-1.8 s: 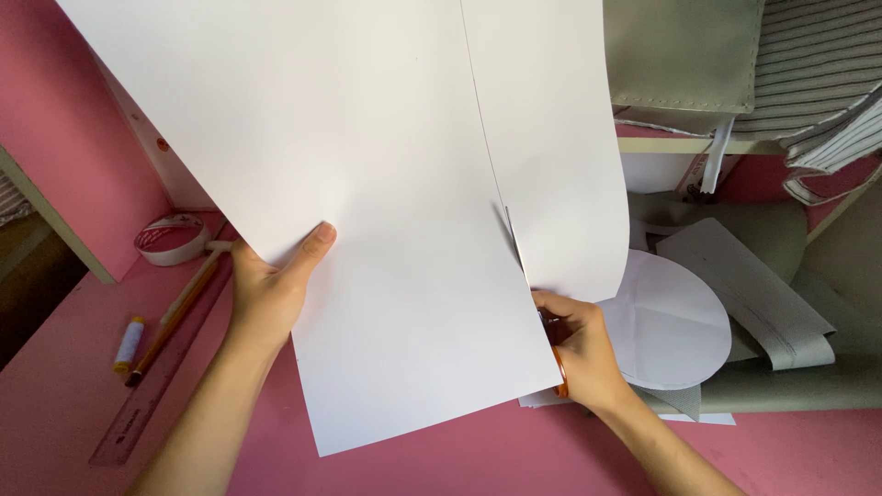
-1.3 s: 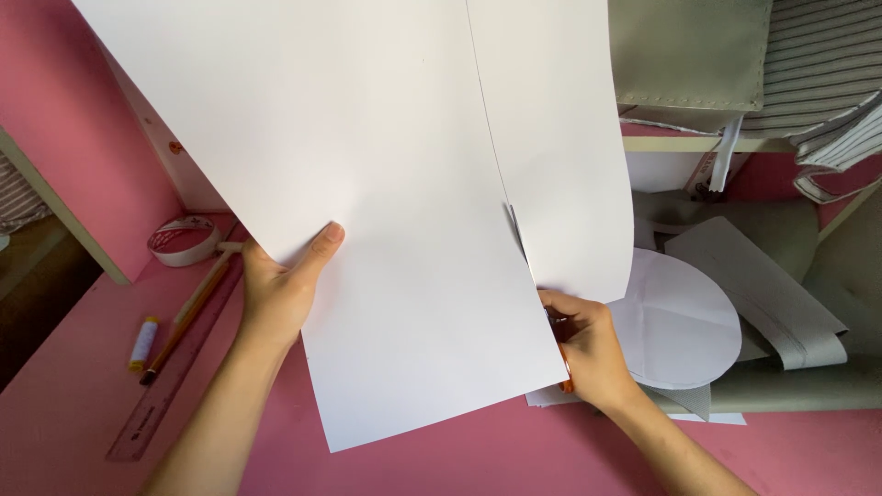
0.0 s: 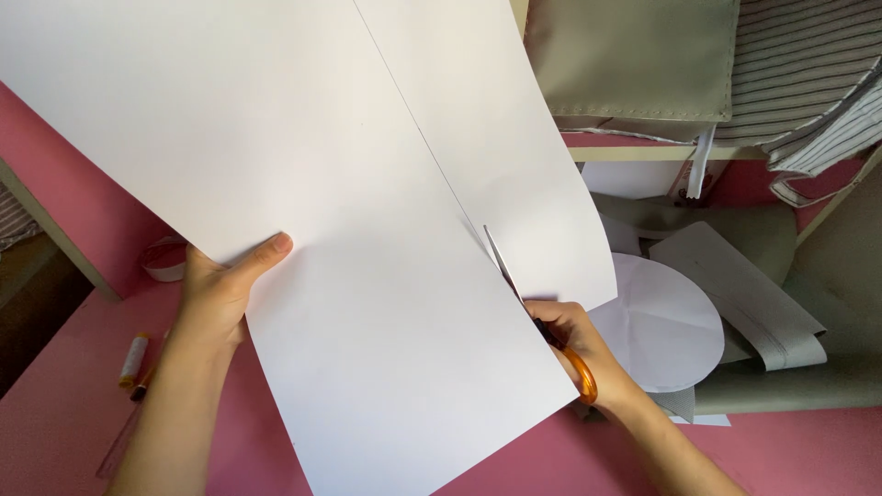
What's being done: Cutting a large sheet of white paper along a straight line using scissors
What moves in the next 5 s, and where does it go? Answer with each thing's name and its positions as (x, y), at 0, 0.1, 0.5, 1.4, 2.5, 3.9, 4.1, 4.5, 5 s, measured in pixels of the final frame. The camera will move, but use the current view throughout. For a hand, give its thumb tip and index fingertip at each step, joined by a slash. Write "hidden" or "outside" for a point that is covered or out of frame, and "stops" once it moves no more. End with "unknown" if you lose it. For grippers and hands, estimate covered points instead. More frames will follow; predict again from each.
large white paper sheet: (358, 214) (359, 221) (379, 231) (382, 237) (380, 239) (371, 258) (366, 268) (334, 240) (334, 253)
orange-handled scissors: (529, 311) (527, 316) (525, 309) (522, 312) (524, 313) (498, 339) (499, 345) stops
left hand: (287, 241)/(256, 189) (294, 246)/(263, 192) (306, 250)/(274, 194) (310, 244)/(279, 203) (310, 245)/(280, 206) (288, 288)/(263, 249) (285, 311)/(272, 297) (282, 325)/(246, 280) (282, 326)/(251, 284)
right hand: (510, 349)/(495, 342) (512, 346)/(507, 351) (514, 357)/(492, 326) (494, 343)/(495, 334) (496, 348)/(491, 327) (492, 376)/(480, 363) (485, 389)/(469, 358) (491, 373)/(491, 382) (489, 389)/(472, 371)

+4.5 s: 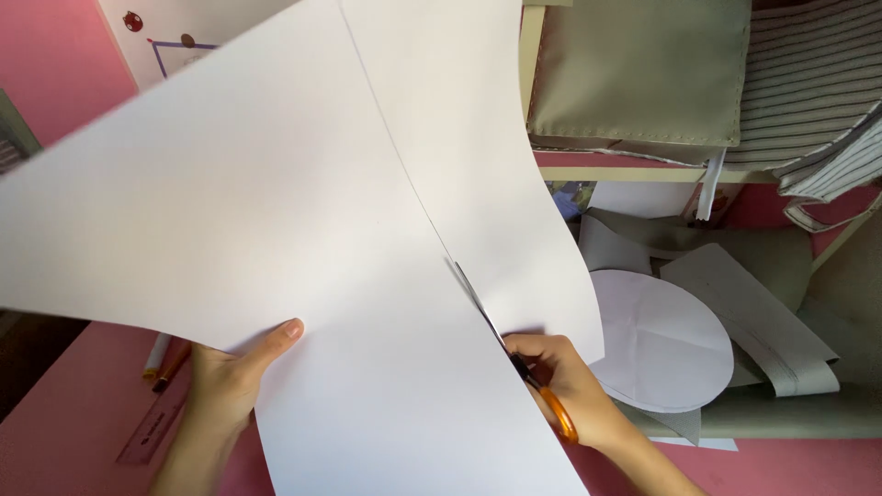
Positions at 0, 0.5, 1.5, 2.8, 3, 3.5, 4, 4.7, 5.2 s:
large white paper sheet: (351, 248) (351, 260) (351, 273) (350, 273) (351, 274) (351, 275) (357, 278) stops
left hand: (299, 326)/(269, 282) (299, 327)/(273, 286) (303, 328)/(284, 310) (299, 326)/(279, 335) (299, 328)/(279, 315) (299, 328)/(283, 318) (303, 326)/(284, 301) (304, 329)/(281, 285) (307, 331)/(286, 289)
right hand: (495, 382)/(494, 391) (492, 398)/(477, 380) (496, 400)/(473, 370) (506, 397)/(469, 361) (507, 397)/(469, 365) (516, 400)/(468, 362) (492, 397)/(472, 369) (502, 397)/(467, 363) (504, 397)/(470, 362)

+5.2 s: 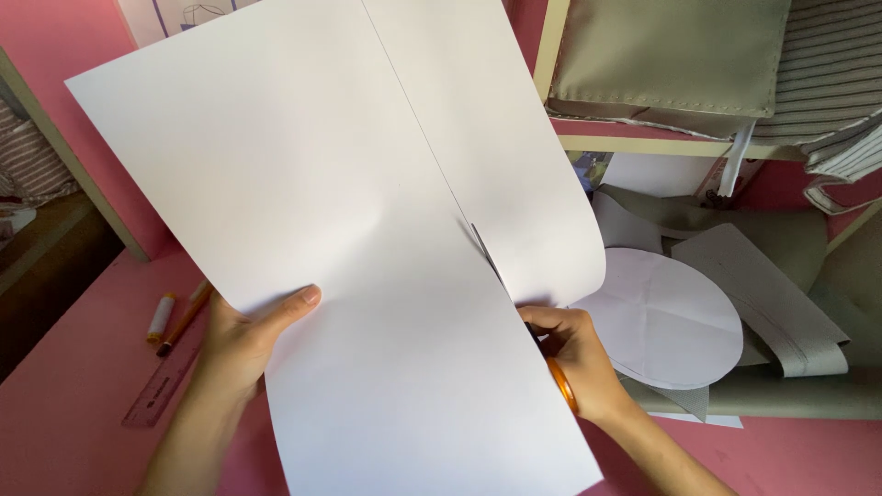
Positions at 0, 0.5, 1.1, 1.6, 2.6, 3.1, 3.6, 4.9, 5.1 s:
large white paper sheet: (375, 244) (392, 248) (391, 250) (390, 249) (413, 256) (414, 257) (417, 258) (428, 263) (429, 264)
orange-handled scissors: (525, 321) (528, 316) (526, 316) (525, 317) (532, 314) (531, 313) (534, 313) (541, 306) (541, 307)
left hand: (318, 294)/(296, 251) (336, 307)/(322, 276) (334, 305)/(315, 261) (332, 305)/(315, 265) (351, 319)/(342, 282) (349, 318)/(341, 283) (352, 321)/(345, 288) (368, 334)/(361, 283) (367, 333)/(357, 276)
right hand: (518, 366)/(484, 330) (510, 358)/(485, 317) (513, 361)/(484, 320) (514, 361)/(484, 316) (500, 354)/(486, 313) (501, 353)/(485, 313) (502, 353)/(489, 325) (515, 346)/(499, 319) (513, 348)/(496, 315)

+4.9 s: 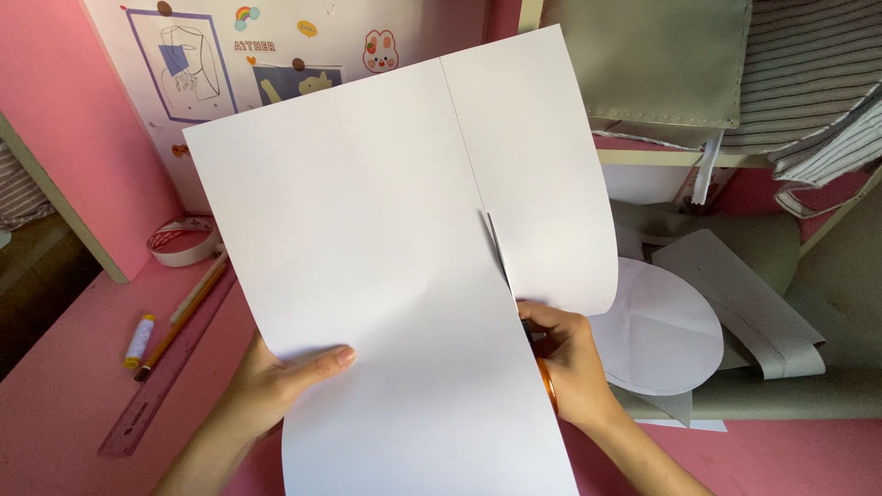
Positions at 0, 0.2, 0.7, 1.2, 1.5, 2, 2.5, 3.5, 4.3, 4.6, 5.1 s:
large white paper sheet: (411, 278) (412, 279) (410, 278) (410, 278) (411, 278) (392, 295) (399, 300) (399, 301) (410, 310) stops
left hand: (352, 352)/(345, 300) (350, 351)/(340, 293) (351, 352)/(341, 300) (350, 352)/(341, 303) (331, 344)/(313, 316) (311, 315)/(293, 269) (326, 329)/(312, 289) (325, 329)/(313, 295) (336, 340)/(327, 293) (338, 340)/(331, 301) (337, 338)/(332, 299)

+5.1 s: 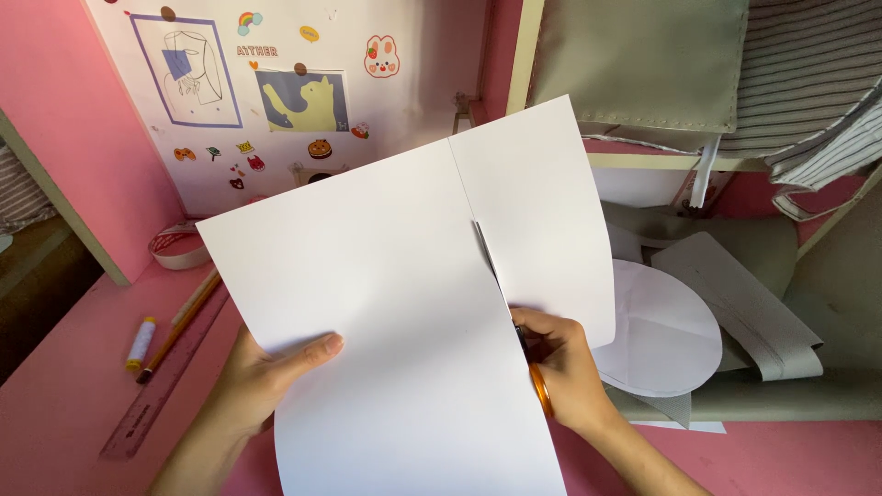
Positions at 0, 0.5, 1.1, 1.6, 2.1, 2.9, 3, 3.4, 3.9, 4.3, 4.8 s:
large white paper sheet: (412, 314) (412, 314) (417, 317) (424, 328) (424, 327) (422, 328) (422, 328) (420, 330) (415, 333) (414, 336) (424, 349)
orange-handled scissors: (518, 327) (518, 326) (523, 327) (526, 322) (526, 322) (526, 322) (526, 321) (525, 322) (523, 325) (525, 323) (535, 320)
left hand: (340, 340)/(335, 301) (338, 340)/(332, 298) (340, 343)/(334, 305) (352, 358)/(344, 305) (351, 358)/(348, 306) (354, 360)/(350, 311) (352, 360)/(346, 307) (351, 360)/(345, 309) (340, 336)/(341, 326) (342, 345)/(344, 326) (361, 358)/(361, 343)
right hand: (501, 368)/(474, 324) (494, 366)/(473, 324) (487, 363)/(479, 340) (491, 356)/(493, 344) (492, 357)/(491, 341) (497, 358)/(485, 334) (497, 359)/(484, 334) (499, 363)/(484, 327) (490, 361)/(480, 334) (493, 356)/(489, 344) (503, 357)/(507, 343)

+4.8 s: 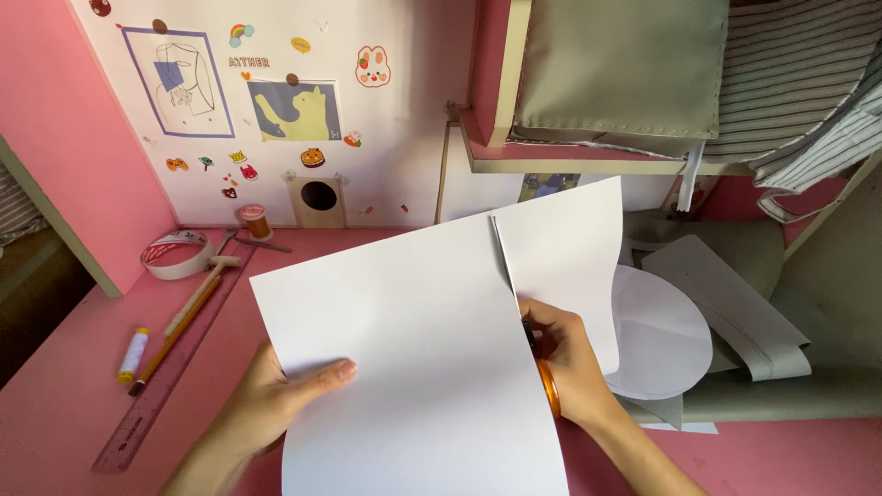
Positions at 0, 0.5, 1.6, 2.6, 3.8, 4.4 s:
right hand: (496, 362)/(499, 349) (499, 359)/(493, 347) (498, 364)/(485, 343) (496, 354)/(495, 338) stops

